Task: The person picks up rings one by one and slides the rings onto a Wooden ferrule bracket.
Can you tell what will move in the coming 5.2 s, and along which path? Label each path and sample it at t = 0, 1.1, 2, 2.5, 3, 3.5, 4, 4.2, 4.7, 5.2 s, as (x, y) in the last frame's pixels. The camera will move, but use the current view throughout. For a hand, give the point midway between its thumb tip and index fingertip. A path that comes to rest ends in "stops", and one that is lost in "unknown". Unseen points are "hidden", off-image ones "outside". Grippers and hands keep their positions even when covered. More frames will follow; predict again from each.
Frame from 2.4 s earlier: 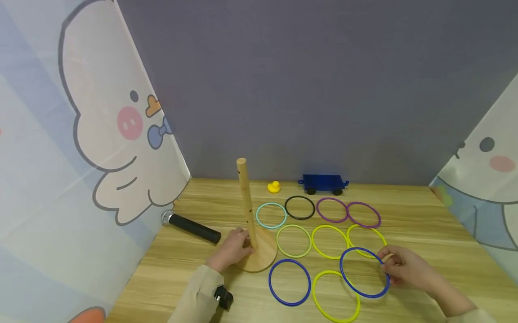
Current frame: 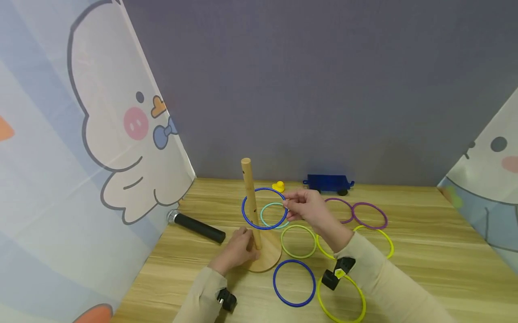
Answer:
blue plastic ring: (265, 209) (260, 248) stops
yellow plastic ring: (342, 298) (342, 298) (342, 298) (342, 298) (341, 295) (342, 293) (338, 279) (333, 270) (313, 252) (291, 235)
left hand: (256, 254) (246, 258) stops
right hand: (283, 204) (272, 245) (311, 251) (346, 279) (358, 291) (360, 290) (354, 275) (349, 266) (329, 245) (308, 225)

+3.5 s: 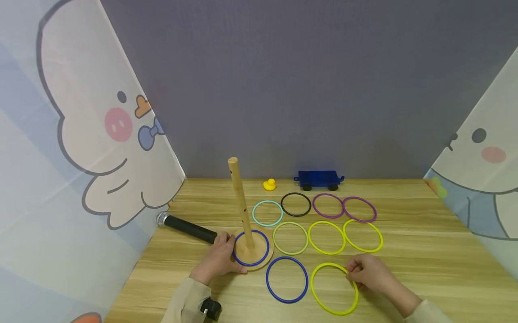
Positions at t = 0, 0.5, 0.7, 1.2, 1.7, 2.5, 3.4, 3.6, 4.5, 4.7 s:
yellow plastic ring: (334, 289) (330, 275) (324, 267) (305, 249) (281, 233) (247, 182) (254, 222) (256, 233) (252, 247) (252, 247)
right hand: (352, 284) (346, 270) (341, 261) (321, 241) (299, 222) (271, 169) (270, 214) (270, 225) (265, 240) (271, 242)

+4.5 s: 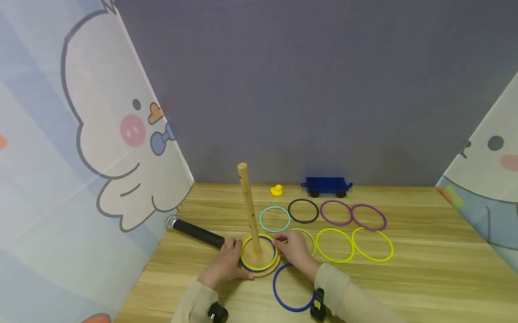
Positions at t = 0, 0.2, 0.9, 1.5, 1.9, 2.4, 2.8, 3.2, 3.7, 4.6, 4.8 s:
blue plastic ring: (295, 287) (295, 287) (294, 287) (303, 291) (301, 289) (288, 268) (279, 253) (272, 233) (257, 195) (259, 226) (261, 239)
right hand: (272, 245) (278, 247) (309, 276) (320, 284) (318, 283) (305, 261) (297, 245) (292, 223) (282, 185) (277, 222) (277, 234)

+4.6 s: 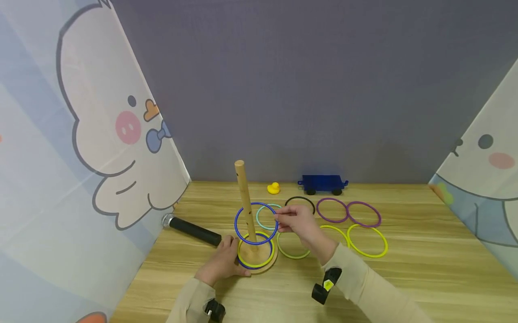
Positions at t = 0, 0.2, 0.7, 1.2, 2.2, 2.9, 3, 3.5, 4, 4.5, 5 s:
blue plastic ring: (257, 223) (258, 236) (256, 250) stops
yellow plastic ring: (367, 240) (367, 240) (367, 240) (367, 240) (367, 239) (371, 246) (371, 247) (359, 241) (325, 239) (290, 221) (260, 192)
right hand: (274, 219) (274, 232) (269, 246) (279, 241) (383, 242) (395, 252) (397, 253) (384, 246) (344, 235) (308, 211) (282, 179)

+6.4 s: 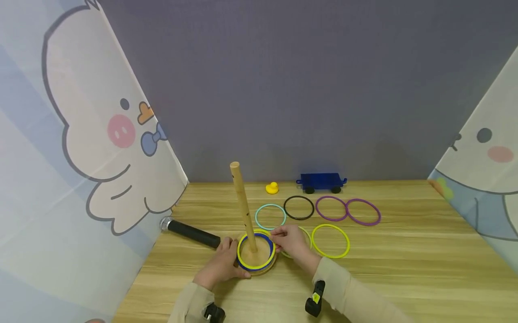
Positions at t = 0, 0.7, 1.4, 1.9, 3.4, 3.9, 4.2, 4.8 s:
yellow plastic ring: (330, 241) (330, 241) (330, 241) (331, 241) (299, 239) (275, 227) (261, 209) (253, 184)
right hand: (269, 241) (283, 243) (339, 240) (353, 245) (317, 234) (293, 216) (281, 197) (273, 175)

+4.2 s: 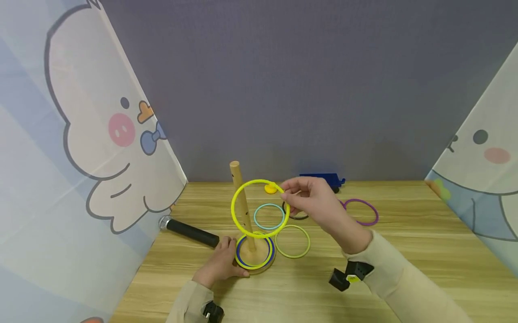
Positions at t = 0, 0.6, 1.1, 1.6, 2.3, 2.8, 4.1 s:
yellow plastic ring: (261, 208) (252, 183) (258, 232) (255, 250) stops
purple plastic ring: (361, 212) (361, 212) (361, 212) (361, 212) (361, 212) (361, 212) (343, 245)
right hand: (280, 196) (272, 175) (273, 224) (268, 245) (315, 233) (361, 226) (366, 252)

